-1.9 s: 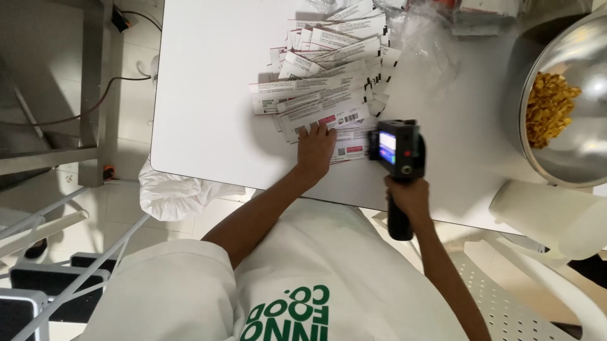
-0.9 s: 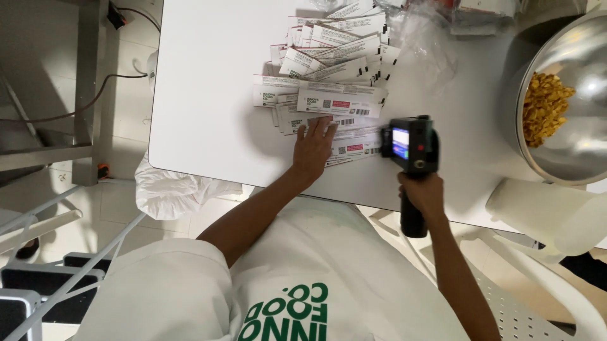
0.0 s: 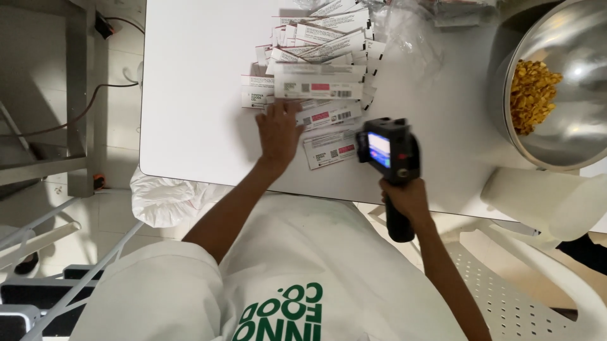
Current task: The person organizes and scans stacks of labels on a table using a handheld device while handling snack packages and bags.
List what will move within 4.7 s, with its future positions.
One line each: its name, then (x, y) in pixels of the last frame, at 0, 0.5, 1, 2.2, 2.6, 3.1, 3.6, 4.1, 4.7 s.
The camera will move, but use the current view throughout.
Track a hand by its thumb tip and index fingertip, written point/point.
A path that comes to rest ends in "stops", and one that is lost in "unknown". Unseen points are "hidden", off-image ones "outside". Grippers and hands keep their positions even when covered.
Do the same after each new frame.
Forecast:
black handheld inkjet printer: (393, 164) (414, 157) (399, 165) (430, 127) (433, 120) stops
stack of red and white wrappers: (315, 72) (315, 72) (315, 72) (315, 72) (321, 73) (325, 101) (318, 115) (318, 117) (329, 136)
left hand: (300, 127)/(298, 112) (320, 154)/(318, 152) (310, 137)/(312, 129) (306, 138)/(308, 134) (321, 107)/(316, 53) (339, 113)/(312, 64) (328, 119)/(304, 110) (326, 133)/(304, 115) (315, 170)/(313, 83)
right hand: (381, 184)/(385, 186) (396, 177)/(399, 185) (382, 184)/(382, 184) (400, 139)/(402, 142) (387, 159)/(407, 154) (333, 108)/(349, 111) (332, 122)/(338, 112) (320, 143)/(336, 116) (326, 164)/(353, 104)

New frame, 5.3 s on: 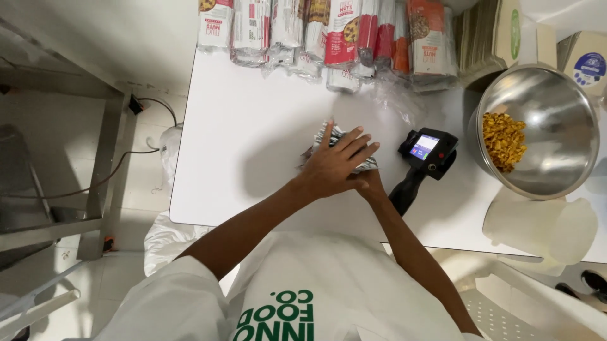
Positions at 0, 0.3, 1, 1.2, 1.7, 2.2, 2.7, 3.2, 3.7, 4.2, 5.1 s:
stack of red and white wrappers: (341, 156) (348, 159) (340, 180) (353, 155) (376, 156) (385, 165) (362, 153) (337, 173) (325, 185) (224, 142) (225, 131)
clear plastic bag: (394, 101) (394, 101) (394, 101) (394, 101) (394, 101) (410, 99) (368, 114) (327, 123) (327, 162) (228, 129) (229, 117)
stack of red and white wrappers: (215, 22) (215, 22) (215, 22) (215, 22) (215, 22) (215, 22) (215, 22) (215, 22) (215, 22) (215, 22) (217, 7)
left hand: (371, 189)/(379, 142) (350, 176)/(313, 119) (336, 155)/(330, 116) (369, 176)/(343, 154) (379, 203)/(358, 190) (395, 92)/(404, 84) (351, 112)/(354, 115) (330, 132)/(319, 126) (327, 175)/(326, 193) (231, 154)/(218, 140) (243, 26)/(245, 24)
right hand: (347, 168)/(354, 152) (352, 164)/(353, 152) (332, 181)/(337, 166) (347, 153)/(352, 145) (353, 152)/(371, 147) (371, 155)/(377, 151) (343, 153)/(349, 143) (320, 172)/(339, 132) (309, 183)/(335, 169) (307, 171)/(299, 166) (353, 167)/(345, 164)

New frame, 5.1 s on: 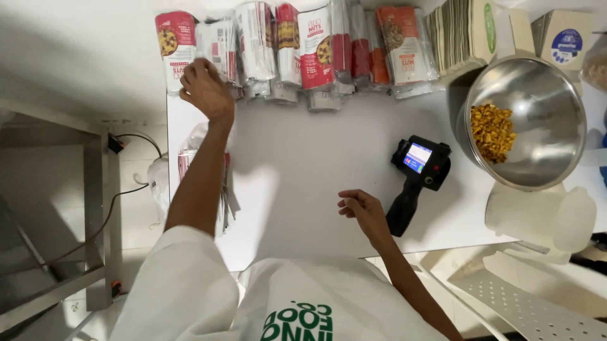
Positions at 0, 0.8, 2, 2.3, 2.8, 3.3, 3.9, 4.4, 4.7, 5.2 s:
stack of red and white wrappers: (178, 52) (342, 222) (421, 252) (422, 246) (416, 246) (418, 219) (382, 207) (339, 194) (346, 205) (348, 210)
clear plastic bag: (178, 54) (353, 226) (447, 262) (449, 269) (447, 272) (447, 240) (430, 237) (447, 210) (432, 206) (554, 179)
left hand: (209, 70)/(210, 68) (354, 225)/(357, 211) (493, 200)/(452, 235) (478, 179)/(443, 216) (432, 188)/(415, 214) (451, 211)/(437, 202) (419, 219)/(397, 189) (340, 194)/(325, 182) (352, 206)/(315, 181) (596, 185)/(548, 125)
right hand: (348, 199)/(339, 197) (352, 253)/(353, 209) (417, 285)/(414, 236) (416, 290)/(415, 245) (424, 305)/(425, 241) (424, 258)/(456, 219) (408, 249)/(438, 209) (443, 230)/(466, 210) (429, 224)/(438, 203) (571, 190)/outside

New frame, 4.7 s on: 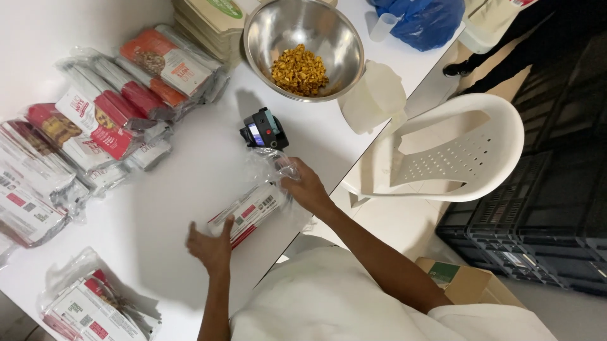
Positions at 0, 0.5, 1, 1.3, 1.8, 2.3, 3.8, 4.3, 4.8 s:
clear plastic bag: (271, 168) (310, 84) (440, 194) (478, 231) (545, 250) (545, 249) outside outside outside
left hand: (233, 216)/(193, 223) (301, 76)/(261, 56) (472, 176)/(405, 130) (546, 247)/(457, 165) outside/(576, 206) outside outside outside outside
right hand: (278, 183)/(276, 161) (324, 83)/(329, 40) (466, 194)/(495, 164) (496, 248)/(535, 217) (606, 271)/outside (589, 270)/(602, 251) outside outside outside

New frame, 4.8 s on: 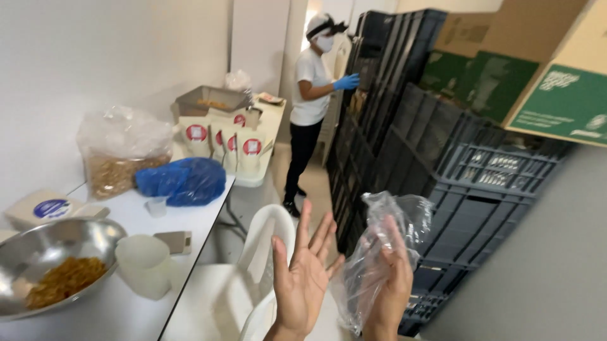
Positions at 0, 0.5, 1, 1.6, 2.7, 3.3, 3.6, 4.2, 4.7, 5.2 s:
clear plastic bag: (381, 254) (283, 305) (97, 340) outside hidden hidden hidden hidden hidden hidden
left hand: (273, 238)/(306, 201) (204, 303)/(226, 272) outside outside outside outside outside outside outside outside
right hand: (387, 250)/(389, 221) (290, 281)/(285, 260) (75, 340)/(76, 320) (84, 333)/(89, 305) outside outside outside outside outside outside

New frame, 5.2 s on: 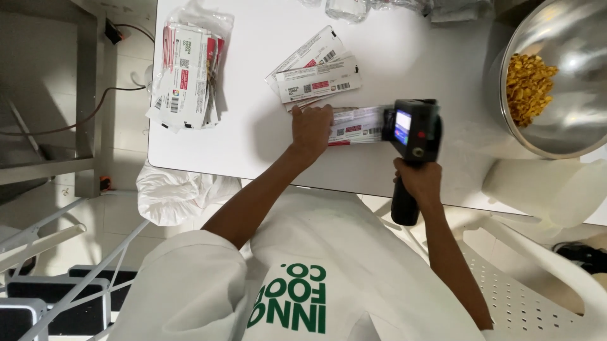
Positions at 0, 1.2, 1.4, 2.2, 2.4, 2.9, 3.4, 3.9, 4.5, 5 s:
black handheld inkjet printer: (413, 142) (408, 143) (380, 145) (401, 146) (378, 145) (377, 148) (376, 147) (378, 146) (394, 142) (395, 143)
left hand: (327, 129)/(328, 123) (314, 112)/(312, 99) (327, 133)/(326, 118) (307, 108)/(305, 91) (323, 132)/(325, 115) (329, 134)/(327, 115) (325, 133)/(325, 115) (326, 133)/(327, 115) (326, 127)/(327, 116) (328, 132)/(327, 119)
right hand: (395, 164)/(397, 171) (390, 164)/(395, 171) (371, 167)/(379, 169) (384, 170)/(387, 176) (370, 167)/(375, 170) (367, 171)/(373, 174) (367, 169)/(375, 170) (369, 170)/(378, 171) (384, 165)/(393, 165) (382, 167)/(388, 170)

